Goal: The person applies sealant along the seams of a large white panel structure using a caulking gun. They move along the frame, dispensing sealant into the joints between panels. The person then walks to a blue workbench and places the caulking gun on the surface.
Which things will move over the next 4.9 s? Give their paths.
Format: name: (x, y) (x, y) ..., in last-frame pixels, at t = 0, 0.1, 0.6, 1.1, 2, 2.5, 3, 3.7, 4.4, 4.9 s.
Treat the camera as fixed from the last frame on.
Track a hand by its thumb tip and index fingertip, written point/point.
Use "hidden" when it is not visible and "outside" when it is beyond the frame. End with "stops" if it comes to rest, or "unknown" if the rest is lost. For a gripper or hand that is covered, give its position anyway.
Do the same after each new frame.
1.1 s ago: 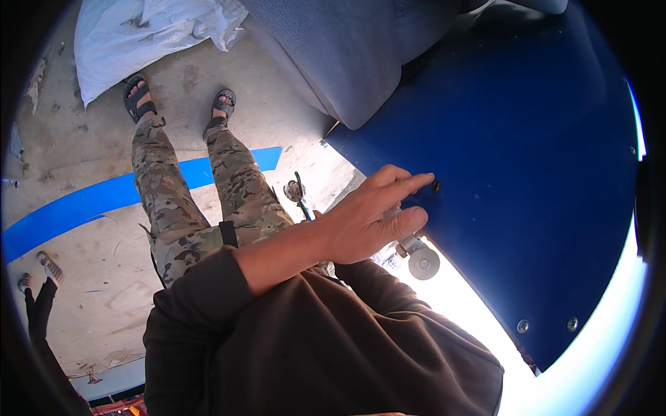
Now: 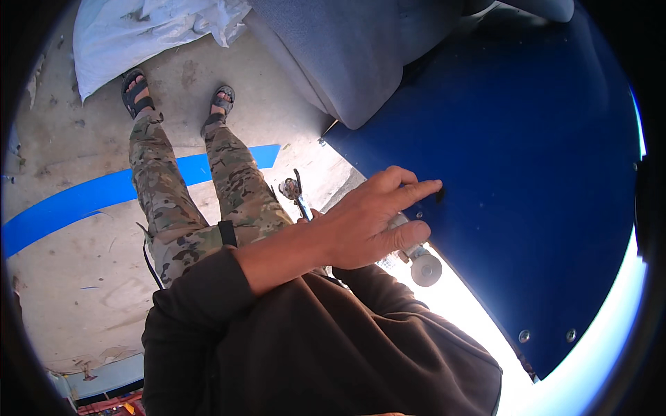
caulking gun with red and white cartridge: (292, 190) (293, 190) (294, 188) (293, 189) (391, 260) (387, 256) (389, 254) (390, 253) (411, 259) (348, 243)
large blue and white metal-framed panel with rollers: (512, 161) (512, 161) (512, 161) (512, 161) (432, 199) (433, 193) (434, 186) (434, 184) (451, 173) (484, 109)
left hand: (428, 239)/(433, 184) (429, 241)/(434, 186) (427, 243)/(431, 183) (406, 238)/(413, 195) (367, 248)/(374, 222) (383, 242)/(401, 206) (389, 241)/(393, 193) (393, 237)/(408, 193) (402, 247)/(410, 197) (223, 121)/(248, 102)
right hand: (307, 230)/(312, 226) (307, 230)/(312, 226) (309, 231)/(313, 227) (303, 227)/(306, 222) (370, 299)/(371, 286) (374, 303)/(372, 289) (376, 301)/(373, 287) (377, 301)/(374, 286) (395, 303)/(394, 288) (354, 270)/(351, 263)

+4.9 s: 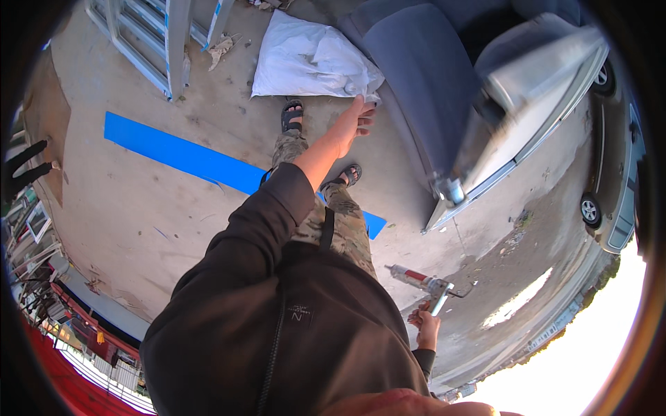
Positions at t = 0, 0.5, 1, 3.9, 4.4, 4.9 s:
caulking gun with red and white cartridge: (425, 283) (404, 289) (409, 304) hidden hidden hidden
large blue and white metal-framed panel with rollers: (526, 125) (507, 111) stops
left hand: (363, 96)/(376, 106) (366, 71)/(354, 69) (381, 87)/(380, 81) (432, 144)/(466, 147) (432, 150)/(465, 147) (430, 130)/(447, 127)
right hand: (422, 314)/(421, 307) (401, 312)/(400, 310) (394, 327)/(395, 329) unknown

